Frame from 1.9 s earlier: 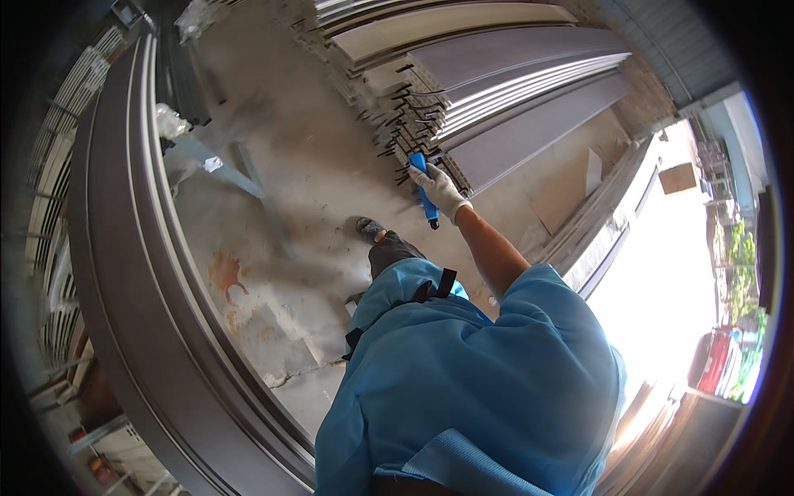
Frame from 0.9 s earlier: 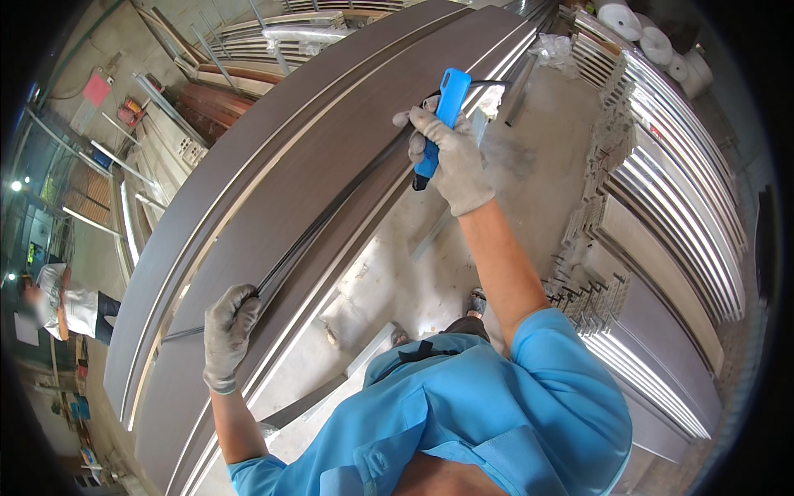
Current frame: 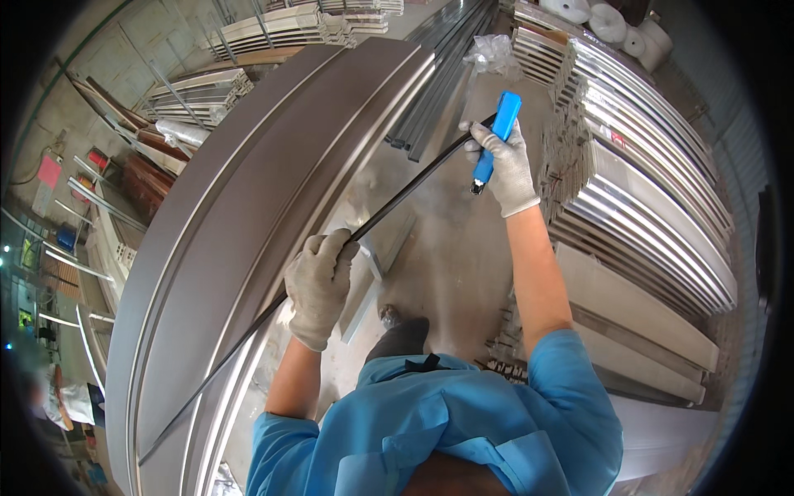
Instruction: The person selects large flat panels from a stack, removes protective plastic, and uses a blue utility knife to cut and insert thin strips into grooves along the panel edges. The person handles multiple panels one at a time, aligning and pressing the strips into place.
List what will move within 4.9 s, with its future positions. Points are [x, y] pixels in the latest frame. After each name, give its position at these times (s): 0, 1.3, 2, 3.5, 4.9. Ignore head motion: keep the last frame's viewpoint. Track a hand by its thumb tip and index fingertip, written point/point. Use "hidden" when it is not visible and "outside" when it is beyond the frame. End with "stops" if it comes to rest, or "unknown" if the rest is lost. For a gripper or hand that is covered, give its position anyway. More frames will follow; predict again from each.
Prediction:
blue utility knife: [495, 141] [429, 51] [427, 52] stops
long thin black strip: [360, 233] [343, 141] [319, 152] [329, 152] [346, 152]
left hand: [352, 249]/[347, 239] [380, 98]/[374, 101] [410, 63]/[406, 49] [328, 152]/[325, 159] [347, 174]/[337, 175]
right hand: [477, 126]/[484, 111] [414, 51]/[414, 48] [413, 52]/[414, 49] [430, 56]/[435, 55] [425, 60]/[432, 59]

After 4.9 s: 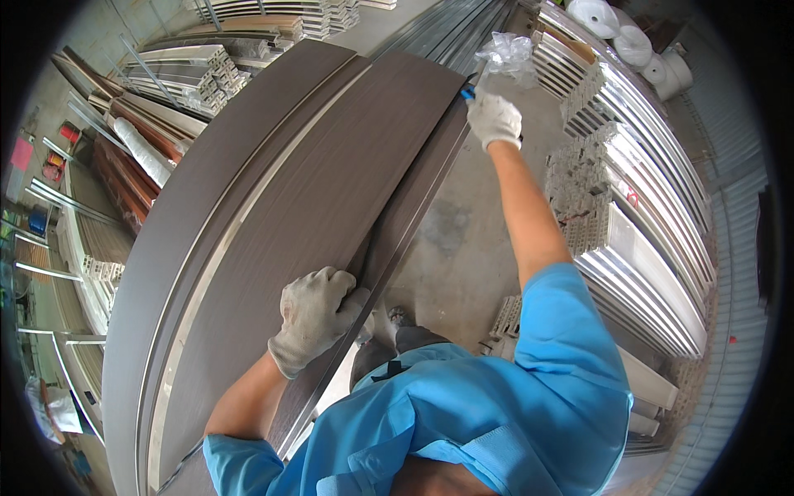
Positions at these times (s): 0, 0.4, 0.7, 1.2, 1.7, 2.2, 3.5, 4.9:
blue utility knife: [470, 95] [465, 105] [390, 229] [397, 214] [412, 197] [330, 343] [390, 246] [268, 435]
long thin black strip: [360, 263] [365, 260] [356, 283] [244, 436] [255, 451] [260, 473] [248, 469] outside
left hand: [361, 302]/[346, 296] [366, 290]/[352, 290] [367, 281]/[354, 266] [235, 464]/[229, 460] [255, 480]/[247, 477] [263, 476]/[255, 473] [259, 477]/[251, 480] outside
right hand: [470, 99]/[476, 97] [466, 109]/[475, 107] [395, 241]/[410, 230] [397, 225]/[411, 215] [411, 205]/[425, 196] [329, 354]/[347, 342] [385, 260]/[401, 236] [276, 447]/[279, 431]

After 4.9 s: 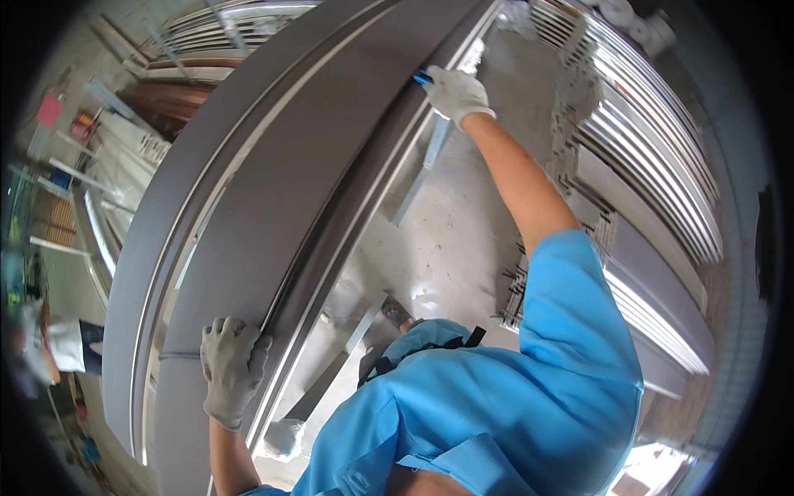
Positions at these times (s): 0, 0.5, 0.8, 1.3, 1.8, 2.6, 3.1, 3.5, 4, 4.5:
blue utility knife: [424, 79] [397, 120] [315, 252] [227, 285] [157, 312] [418, 179] [403, 113] [366, 177] [258, 389] [265, 382]
long thin black strip: [295, 270] [283, 299] [281, 304] [201, 469] [201, 469] [257, 334] [249, 354] [234, 393] [225, 443] [206, 471]
left hand: [265, 337]/[258, 341] [275, 337]/[265, 338] [280, 322]/[272, 319] [388, 466]/[398, 429] outside [163, 385]/[168, 384] [230, 441]/[221, 447] [241, 446]/[227, 452] [252, 434]/[240, 429] [193, 491]/[190, 491]
right hand: [434, 83]/[432, 81] [400, 127]/[407, 120] [323, 262]/[332, 246] [184, 259]/[188, 251] [171, 319]/[176, 310] [412, 192]/[423, 170] [405, 118]/[413, 111] [367, 187]/[379, 177] [269, 404]/[278, 393] [267, 392]/[272, 370]

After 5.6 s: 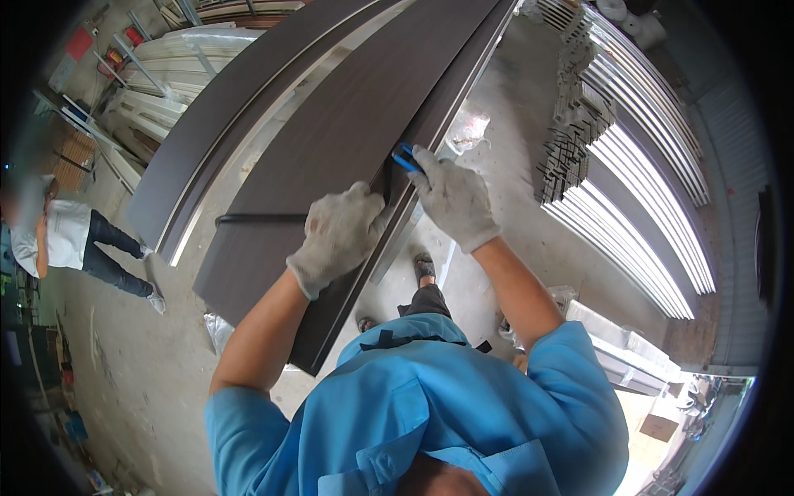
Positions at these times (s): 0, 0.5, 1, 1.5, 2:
blue utility knife: [408, 160] [415, 154] [415, 152] [336, 315] [355, 299]
long thin black strip: [390, 171] [368, 198] [364, 204] [309, 308] [314, 297]
left hand: [388, 210]/[371, 215] [289, 367]/[288, 374] [276, 350]/[285, 343] [291, 353]/[298, 347] [298, 362]/[297, 350]
right hand: [419, 174]/[423, 156] [418, 162]/[423, 144] [418, 159]/[424, 148] [339, 331]/[349, 307] [354, 311]/[366, 286]

